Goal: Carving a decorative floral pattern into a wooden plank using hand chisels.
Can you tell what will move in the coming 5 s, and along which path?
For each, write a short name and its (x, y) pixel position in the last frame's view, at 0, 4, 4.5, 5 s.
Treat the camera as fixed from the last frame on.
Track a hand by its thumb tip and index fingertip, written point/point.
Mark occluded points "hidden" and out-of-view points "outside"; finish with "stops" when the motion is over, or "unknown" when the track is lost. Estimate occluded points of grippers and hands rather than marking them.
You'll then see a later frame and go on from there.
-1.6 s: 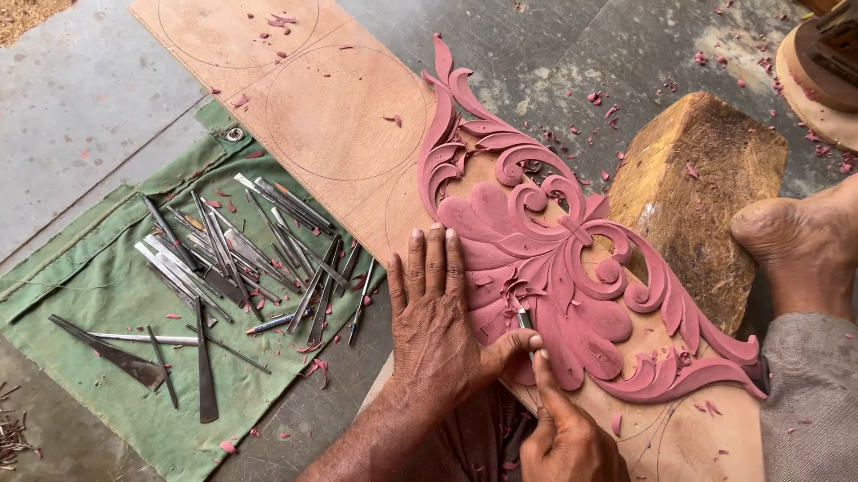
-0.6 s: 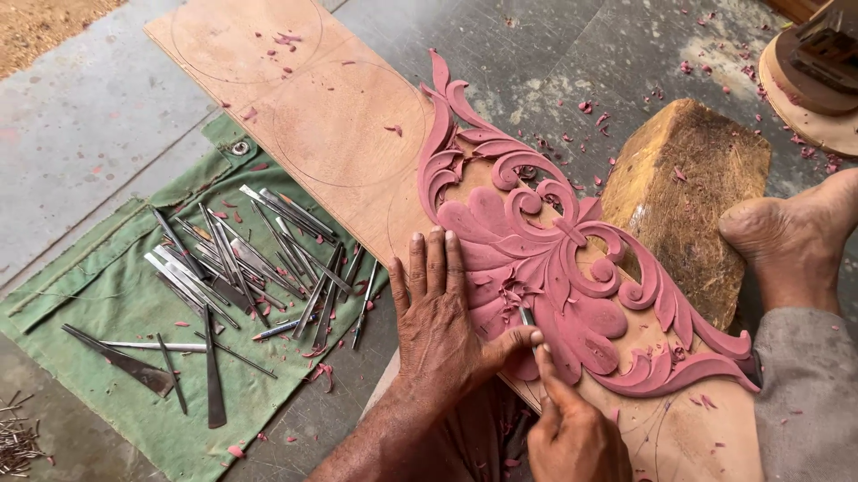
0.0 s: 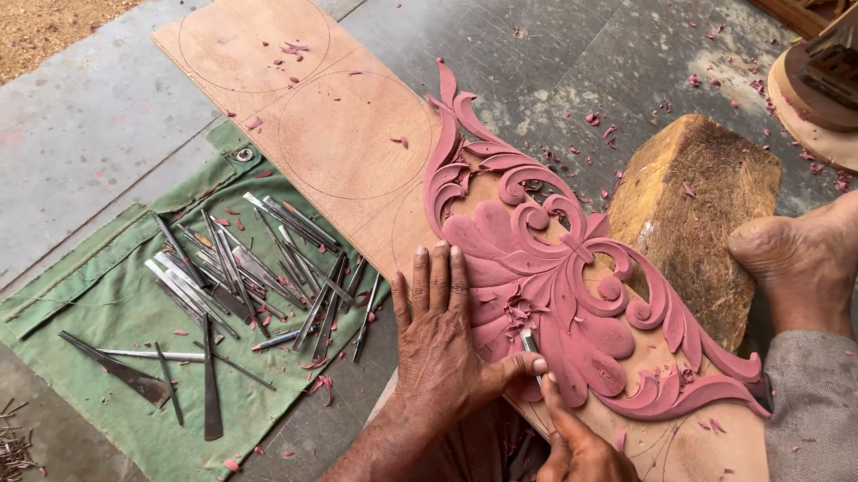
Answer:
left hand: (545, 369)/(447, 255) (556, 370)/(476, 261) (550, 354)/(472, 261) (551, 350)/(470, 259)

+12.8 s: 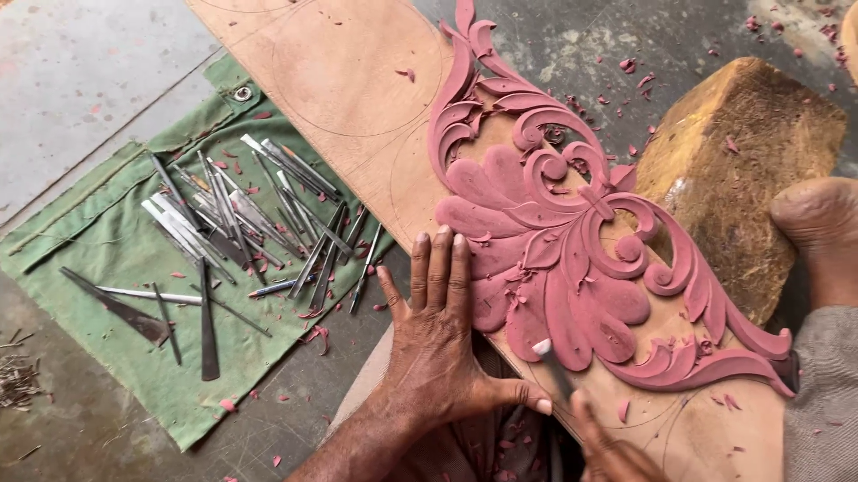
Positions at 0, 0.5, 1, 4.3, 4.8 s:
left hand: (542, 413)/(453, 242) (545, 390)/(453, 240) (544, 380)/(454, 243) (538, 372)/(460, 241) (540, 372)/(462, 244)

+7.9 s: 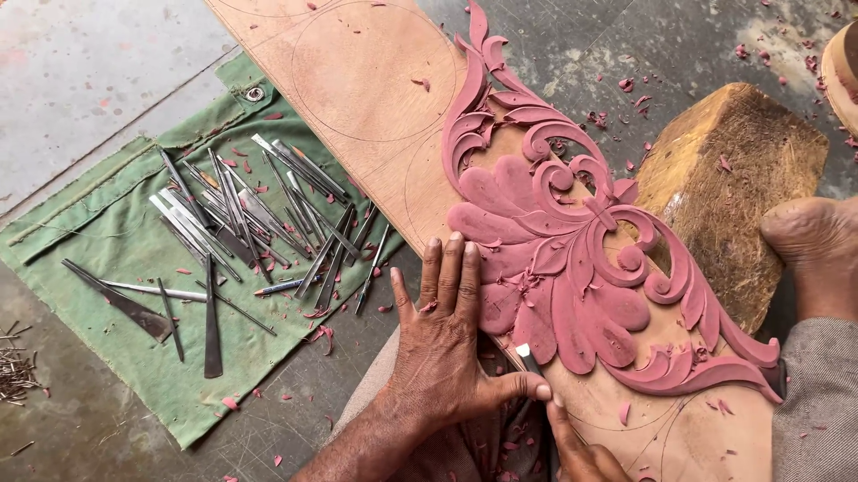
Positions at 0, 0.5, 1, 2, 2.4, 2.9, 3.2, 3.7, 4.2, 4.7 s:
steel carving chisel with dark handle: hidden hidden (539, 362) (544, 359) (547, 353) (550, 348) (553, 347) (553, 337) (554, 326) (560, 315)
left hand: (545, 402)/(465, 251) (545, 371)/(469, 248) (548, 372)/(471, 252) (548, 367)/(471, 254) (550, 359)/(470, 251) (549, 354)/(470, 252) (549, 351)/(468, 254) (548, 337)/(466, 254) (551, 329)/(464, 254) (555, 314)/(464, 252)

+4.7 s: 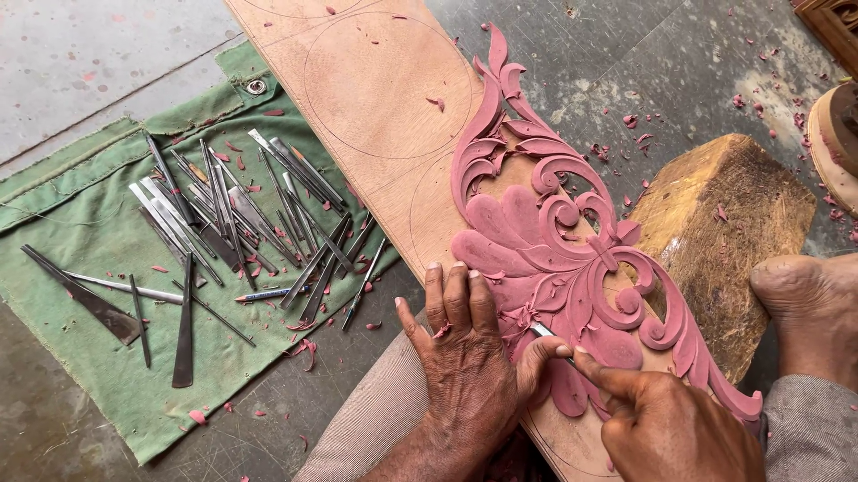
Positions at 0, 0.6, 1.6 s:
steel carving chisel with dark handle: (564, 349) (639, 323) (554, 369)
left hand: (563, 351)/(478, 280) (536, 340)/(473, 271) (575, 379)/(478, 243)
right hand: (622, 414)/(586, 365) (671, 397)/(665, 346) (612, 448)/(588, 389)

